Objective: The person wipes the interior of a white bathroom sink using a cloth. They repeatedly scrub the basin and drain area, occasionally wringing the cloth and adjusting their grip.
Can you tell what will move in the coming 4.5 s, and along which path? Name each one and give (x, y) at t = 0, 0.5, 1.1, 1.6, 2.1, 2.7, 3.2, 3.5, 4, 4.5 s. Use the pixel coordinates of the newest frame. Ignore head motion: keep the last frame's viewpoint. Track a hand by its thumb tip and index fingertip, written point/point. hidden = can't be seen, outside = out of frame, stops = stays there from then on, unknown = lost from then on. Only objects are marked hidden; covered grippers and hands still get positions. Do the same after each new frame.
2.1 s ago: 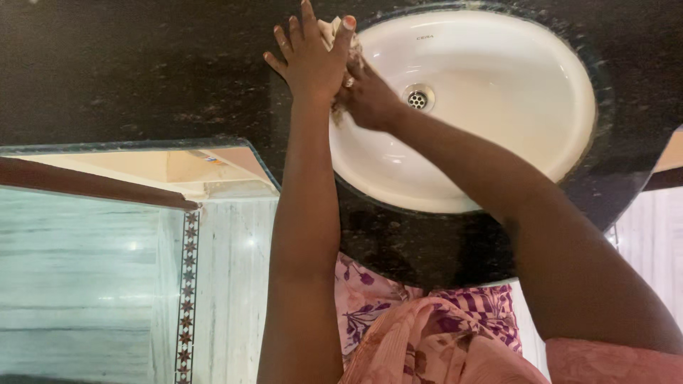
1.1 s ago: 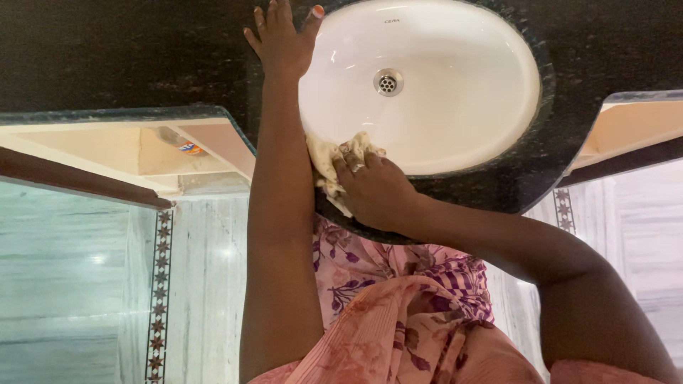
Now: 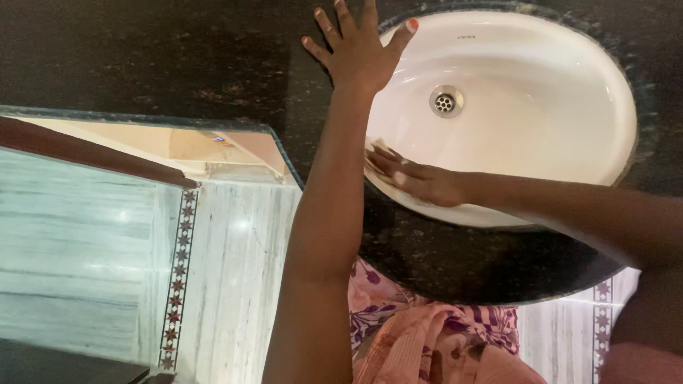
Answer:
cream cleaning cloth: (379, 153) (505, 125) (644, 102) (389, 38) (525, 213) (550, 25) (489, 93) (544, 187) (574, 13) (481, 9)
left hand: (410, 32)/outside (408, 29)/outside (393, 19)/outside (373, 9)/outside (374, 16)/outside (392, 26)/outside (396, 34)/outside (396, 33)/outside (394, 27)/outside (393, 24)/outside
right hand: (399, 179)/(379, 155) (477, 157)/(487, 115) (619, 123)/(652, 82) (357, 82)/(369, 43) (538, 226)/(533, 213) (493, 67)/(504, 46) (507, 116)/(491, 99) (559, 201)/(561, 190) (536, 35)/outside (493, 57)/(481, 12)

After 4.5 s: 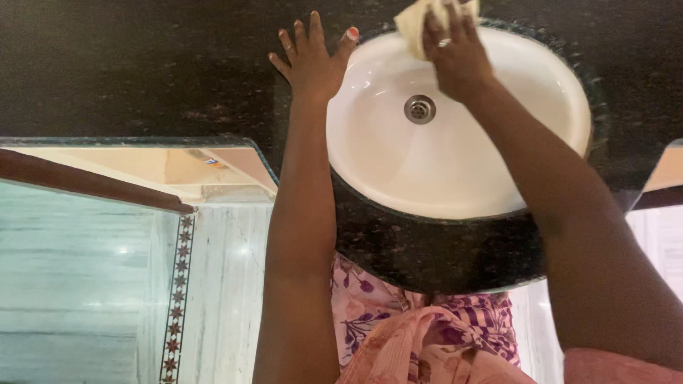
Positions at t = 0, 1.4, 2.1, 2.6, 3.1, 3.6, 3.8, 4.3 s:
cream cleaning cloth: (429, 21) (446, 214) (318, 149) (286, 35) (508, 36) (416, 195) (400, 199) (570, 96)
left hand: (353, 40)/(312, 14) (396, 224)/(394, 209) (369, 201)/(311, 158) (323, 52)/(276, 27) (426, 85)/(399, 34) (356, 54)/(312, 21) (355, 51)/(311, 18) (365, 54)/(322, 24)
right hand: (447, 61)/(429, 24) (495, 219)/(513, 171) (345, 224)/(326, 173) (297, 79)/(289, 37) (503, 94)/(509, 48) (394, 241)/(413, 197) (408, 231)/(408, 195) (547, 128)/(580, 84)

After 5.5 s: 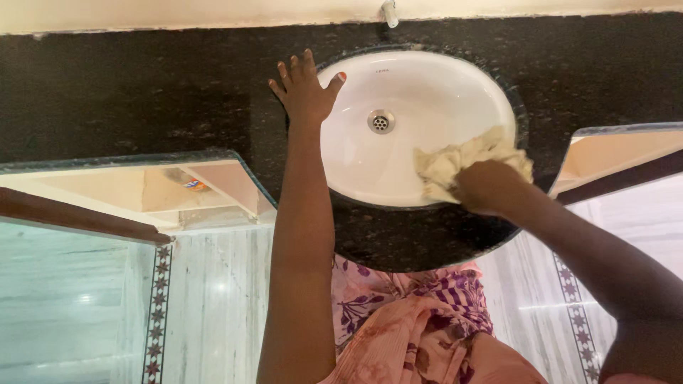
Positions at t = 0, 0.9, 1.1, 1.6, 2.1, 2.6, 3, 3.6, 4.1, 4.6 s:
cream cleaning cloth: (467, 165) (385, 114) (353, 159) (468, 109) (328, 69) (467, 93) (414, 188) (390, 117) (352, 177) (403, 114)
left hand: (342, 77)/(306, 53) (359, 90)/(329, 59) (353, 88)/(323, 59) (351, 85)/(318, 59) (337, 70)/(299, 53) (338, 76)/(300, 52) (338, 84)/(303, 57) (339, 87)/(307, 63) (339, 88)/(307, 63) (344, 86)/(312, 62)
right hand: (452, 190)/(470, 193) (343, 147)/(345, 133) (340, 175)/(347, 168) (482, 119)/(487, 106) (328, 106)/(317, 91) (480, 116)/(479, 87) (415, 214)/(418, 214) (393, 141)/(388, 126) (380, 190)/(357, 180) (418, 123)/(410, 113)

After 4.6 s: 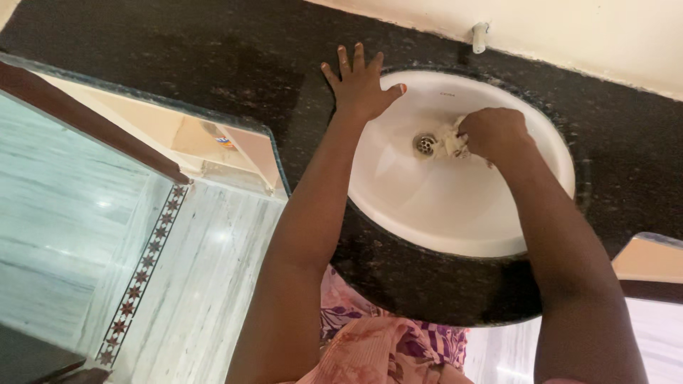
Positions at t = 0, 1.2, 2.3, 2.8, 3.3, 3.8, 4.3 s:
cream cleaning cloth: (452, 140) (435, 156) (372, 176) (395, 210) (450, 145) (377, 189) (417, 134)
right hand: (464, 156)/(460, 141) (417, 180)/(415, 165) (394, 184)/(374, 162) (400, 204)/(392, 197) (443, 158)/(442, 156) (388, 203)/(379, 170) (422, 156)/(413, 132)

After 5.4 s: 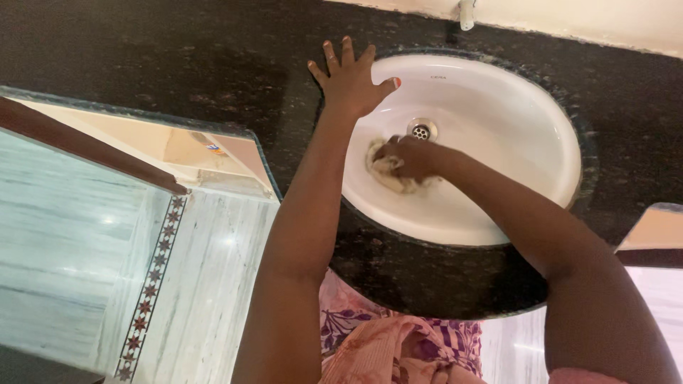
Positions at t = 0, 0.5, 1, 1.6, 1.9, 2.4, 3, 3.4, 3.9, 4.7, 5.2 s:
cream cleaning cloth: (393, 171) (371, 191) (424, 134) (408, 131) (421, 196) (461, 80) (465, 118) (379, 192) (480, 151) (429, 150) (441, 137)
left hand: (395, 85)/(369, 47) (395, 85)/(369, 48) (395, 86)/(369, 49) (393, 87)/(370, 50) (397, 80)/(376, 46) (405, 80)/(376, 37) (407, 82)/(381, 45) (409, 79)/(379, 46) (406, 86)/(381, 45) (398, 92)/(373, 49) (400, 90)/(375, 50)
right hand: (400, 176)/(379, 158) (379, 201)/(357, 174) (428, 154)/(416, 133) (411, 151)/(393, 126) (436, 205)/(415, 184) (472, 105)/(452, 94) (465, 151)/(462, 133) (380, 189)/(369, 180) (472, 164)/(483, 155) (440, 153)/(431, 143) (442, 141)/(441, 134)

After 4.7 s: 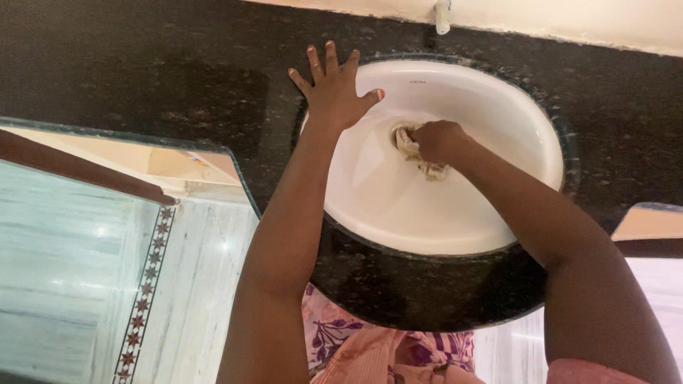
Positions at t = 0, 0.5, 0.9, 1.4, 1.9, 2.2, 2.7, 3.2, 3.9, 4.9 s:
cream cleaning cloth: (417, 151) (429, 137) (435, 158) (426, 136) (394, 129) (438, 199) (421, 137) (410, 129) (391, 232) hidden
left hand: (380, 95)/(353, 52) (383, 93)/(356, 53) (380, 92)/(355, 51) (382, 92)/(357, 52) (381, 94)/(356, 53) (381, 93)/(356, 52) (380, 93)/(355, 51) (382, 92)/(358, 51) (375, 92)/(349, 52) (405, 75)/(371, 34)
right hand: (427, 154)/(418, 144) (430, 141)/(429, 133) (433, 157)/(426, 160) (420, 158)/(408, 145) (407, 155)/(396, 144) (415, 197)/(410, 183) (421, 149)/(409, 136) (426, 140)/(409, 137) (380, 233)/(361, 215) (380, 119)/(356, 115)

